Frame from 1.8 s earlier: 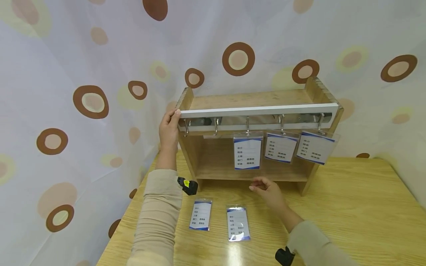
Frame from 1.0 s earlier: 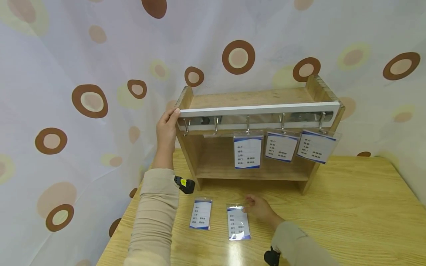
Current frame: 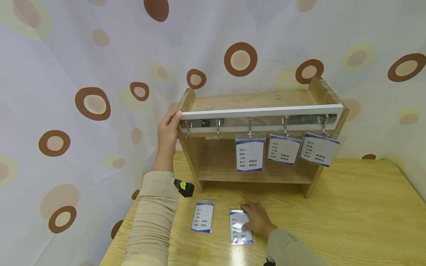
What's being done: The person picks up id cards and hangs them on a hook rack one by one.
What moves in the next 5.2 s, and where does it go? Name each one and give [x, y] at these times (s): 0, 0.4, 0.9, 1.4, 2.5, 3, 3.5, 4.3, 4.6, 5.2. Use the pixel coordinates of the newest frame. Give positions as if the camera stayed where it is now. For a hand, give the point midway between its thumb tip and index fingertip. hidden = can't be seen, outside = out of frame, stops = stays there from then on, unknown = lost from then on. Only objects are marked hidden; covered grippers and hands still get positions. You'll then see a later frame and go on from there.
white and blue ID card in clear holder: [241, 226] [242, 232] [243, 228] [241, 221] [240, 194] [235, 178] [227, 170] [219, 160] stops
right hand: [245, 213] [247, 219] [249, 211] [246, 202] [247, 177] [242, 161] [234, 152] [223, 140] stops

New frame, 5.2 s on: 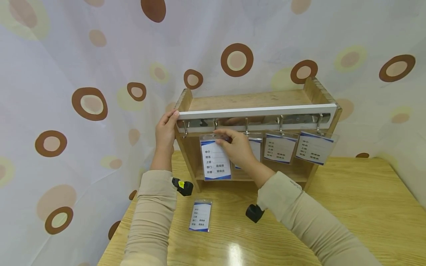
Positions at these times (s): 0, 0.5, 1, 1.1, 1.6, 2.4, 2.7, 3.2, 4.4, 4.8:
white and blue ID card in clear holder: [216, 158] [217, 156] [217, 149] stops
left hand: [184, 111] [184, 111] [184, 111] [184, 111] [181, 112] [185, 162] [192, 177] [199, 195] [206, 209] [206, 208]
right hand: [220, 136] [220, 136] [222, 136] [222, 135] [222, 133] [277, 121] [304, 113] [324, 109] stops

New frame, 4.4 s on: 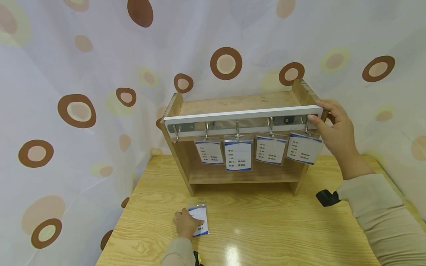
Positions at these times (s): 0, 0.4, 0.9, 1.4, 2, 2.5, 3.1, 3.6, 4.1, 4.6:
white and blue ID card in clear holder: [198, 220] [198, 221] [197, 225] [194, 227] [194, 210] [191, 197] [188, 184] [184, 174] [181, 166] hidden
left hand: [200, 213] [200, 211] [199, 212] [195, 210] [194, 193] [190, 180] [186, 167] [182, 158] [180, 147] unknown

